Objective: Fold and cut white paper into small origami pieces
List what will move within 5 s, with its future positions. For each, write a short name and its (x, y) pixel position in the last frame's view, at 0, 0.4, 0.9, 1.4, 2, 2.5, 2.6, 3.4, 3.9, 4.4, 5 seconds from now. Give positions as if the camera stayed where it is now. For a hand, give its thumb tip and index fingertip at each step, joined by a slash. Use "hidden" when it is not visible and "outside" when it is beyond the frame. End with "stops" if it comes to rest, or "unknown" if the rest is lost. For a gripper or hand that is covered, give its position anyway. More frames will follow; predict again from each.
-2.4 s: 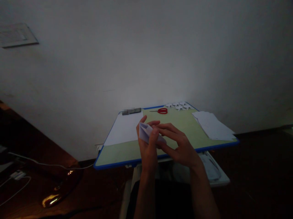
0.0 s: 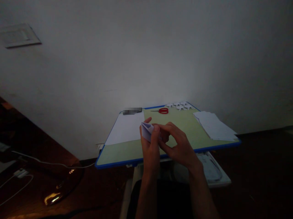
folded white paper: (148, 132) (153, 135) (168, 140) (169, 140) (170, 139) (168, 139) (168, 139) (169, 138) (175, 144) (177, 141) (177, 141)
left hand: (156, 126)/(150, 120) (166, 135)/(161, 122) (175, 145)/(172, 127) (176, 141)/(173, 127) (175, 139)/(174, 127) (174, 137)/(170, 129) (173, 136)/(170, 130) (166, 136)/(167, 118) (169, 140)/(170, 132) (171, 142)/(173, 133) (169, 143)/(171, 139)
right hand: (157, 139)/(154, 127) (173, 141)/(171, 126) (173, 146)/(168, 132) (174, 147)/(169, 133) (175, 145)/(169, 134) (168, 153)/(167, 132) (166, 151)/(166, 131) (173, 150)/(175, 134) (182, 149)/(182, 137) (184, 143)/(184, 134) (186, 150)/(183, 133)

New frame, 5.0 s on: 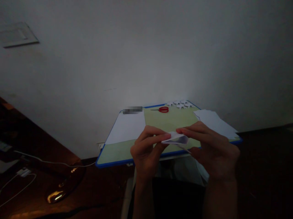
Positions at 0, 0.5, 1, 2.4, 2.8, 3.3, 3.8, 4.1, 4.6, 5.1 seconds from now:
folded white paper: (177, 139) (177, 136) (179, 137) (181, 138) (180, 142) (178, 147) (178, 151) (174, 150) (171, 145) (167, 144)
left hand: (169, 142)/(171, 137) (169, 138)/(170, 134) (171, 140)/(174, 137) (172, 141)/(176, 140) (174, 149)/(177, 145) (175, 152)/(175, 150) (173, 151)/(173, 151) (167, 139)/(168, 141) (167, 140)/(165, 140) (165, 139)/(164, 142)
right hand: (185, 149)/(183, 132) (179, 142)/(183, 131) (182, 142)/(184, 134) (184, 140)/(190, 134) (186, 145)/(190, 140) (183, 152)/(188, 147) (183, 148)/(186, 144) (179, 143)/(180, 136) (171, 142)/(170, 145) (169, 147)/(167, 144)

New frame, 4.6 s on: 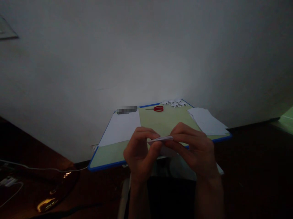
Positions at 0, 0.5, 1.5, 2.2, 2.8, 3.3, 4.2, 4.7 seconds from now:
folded white paper: (164, 145) (160, 144) (160, 143) (135, 141) (162, 132) (167, 139) (168, 138) (170, 144)
left hand: (160, 140)/(158, 141) (158, 139)/(156, 143) (155, 136)/(155, 137) (111, 134)/(112, 142) (151, 131)/(151, 128) (163, 136)/(164, 134) (159, 139)/(160, 138) (162, 149)/(163, 148)
right hand: (164, 142)/(163, 145) (162, 147)/(160, 145) (164, 143)/(160, 136) (187, 133)/(186, 131) (174, 125)/(174, 117) (171, 136)/(176, 122) (171, 141)/(174, 129) (174, 144)/(174, 133)

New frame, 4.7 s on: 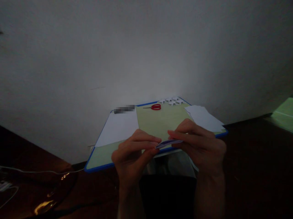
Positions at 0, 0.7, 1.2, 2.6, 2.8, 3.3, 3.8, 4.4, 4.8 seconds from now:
folded white paper: (167, 144) (170, 146) (170, 149) (174, 148) (173, 149) (173, 148) (173, 148) (169, 149) (168, 146)
left hand: (159, 149)/(159, 148) (164, 157)/(164, 155) (162, 157)/(159, 157) (173, 168)/(173, 153) (172, 166)/(173, 155) (170, 163)/(169, 156) (170, 161)/(168, 155) (161, 150)/(150, 140) (164, 150)/(161, 147)
right hand: (171, 143)/(170, 133) (173, 144)/(170, 133) (173, 147)/(169, 137) (172, 145)/(171, 130) (172, 146)/(170, 130) (173, 144)/(172, 130) (172, 143)/(172, 129) (173, 144)/(172, 134) (174, 149)/(177, 140)

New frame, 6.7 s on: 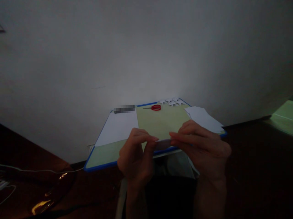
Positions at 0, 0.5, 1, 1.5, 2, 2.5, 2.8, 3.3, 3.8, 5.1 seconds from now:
folded white paper: (163, 145) (159, 141) (167, 132) (165, 145) (168, 151) (166, 146) (167, 148) (162, 153) (162, 141) (169, 146)
left hand: (155, 140)/(157, 144) (151, 132)/(151, 133) (160, 135)/(160, 136) (165, 143)/(167, 143) (165, 150)/(166, 150) (159, 143)/(158, 145) (162, 145)/(162, 148) (151, 149)/(150, 152) (148, 138)/(148, 141) (169, 148)/(171, 147)
right hand: (171, 142)/(173, 132) (164, 136)/(166, 128) (169, 134)/(170, 128) (169, 142)/(169, 142) (174, 148)/(177, 150) (171, 146)/(169, 140) (165, 145)/(164, 148) (175, 148)/(175, 150) (174, 132)/(175, 134) (171, 147)/(171, 138)

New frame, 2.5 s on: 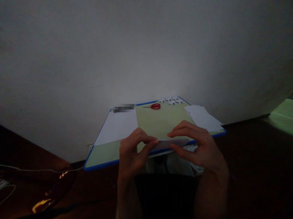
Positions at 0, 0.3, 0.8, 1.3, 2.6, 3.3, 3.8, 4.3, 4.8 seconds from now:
folded white paper: (166, 145) (166, 147) (162, 152) (161, 140) (169, 145) (175, 144) (166, 144) (166, 143) (172, 138)
left hand: (158, 142)/(157, 145) (162, 144)/(162, 147) (150, 148)/(149, 151) (148, 137)/(147, 140) (168, 147)/(171, 146) (162, 147)/(162, 145) (164, 146)/(168, 143) (161, 141)/(162, 141) (164, 142)/(165, 142)
right hand: (170, 145)/(168, 139) (164, 144)/(163, 147) (175, 147)/(175, 149) (174, 131)/(174, 133) (171, 146)/(170, 137) (193, 143)/(190, 142) (169, 145)/(165, 145) (176, 141)/(170, 137) (182, 133)/(185, 130)

